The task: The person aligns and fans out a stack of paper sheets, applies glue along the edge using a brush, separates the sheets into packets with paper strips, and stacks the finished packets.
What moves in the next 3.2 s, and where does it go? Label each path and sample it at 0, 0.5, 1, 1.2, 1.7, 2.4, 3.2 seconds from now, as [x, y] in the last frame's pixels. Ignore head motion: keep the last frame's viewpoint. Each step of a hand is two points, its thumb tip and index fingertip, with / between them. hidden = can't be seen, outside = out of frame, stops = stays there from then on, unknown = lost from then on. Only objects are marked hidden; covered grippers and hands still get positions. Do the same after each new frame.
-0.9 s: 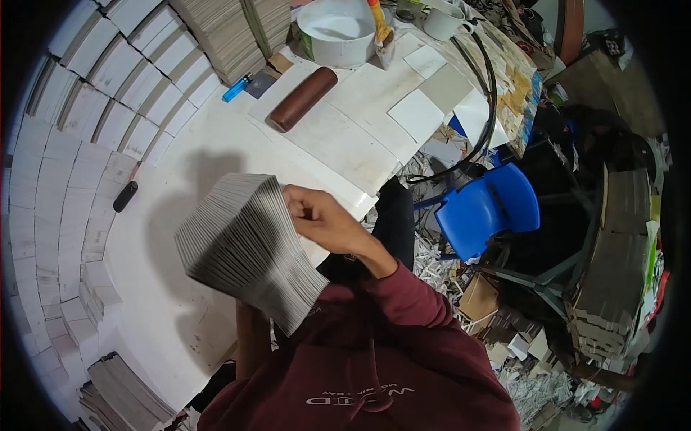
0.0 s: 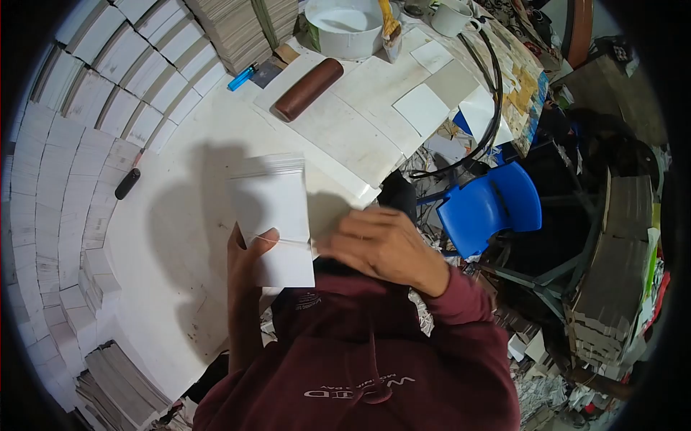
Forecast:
banded stack of paper sheets: [274, 224] [269, 196] [275, 187] [274, 187] [273, 187] [269, 183] [102, 260]
left hand: [277, 232]/[268, 210] [238, 243]/[214, 212] [244, 194]/[227, 176] [236, 188]/[238, 187] [226, 230]/[222, 197] [272, 214]/[207, 154] [107, 251]/[90, 269]
right hand: [326, 253]/[322, 249] [279, 227]/[271, 160] [309, 163]/[310, 145] [292, 157]/[306, 150] [291, 213]/[316, 135] [311, 204]/[304, 144] [307, 185]/[301, 166]

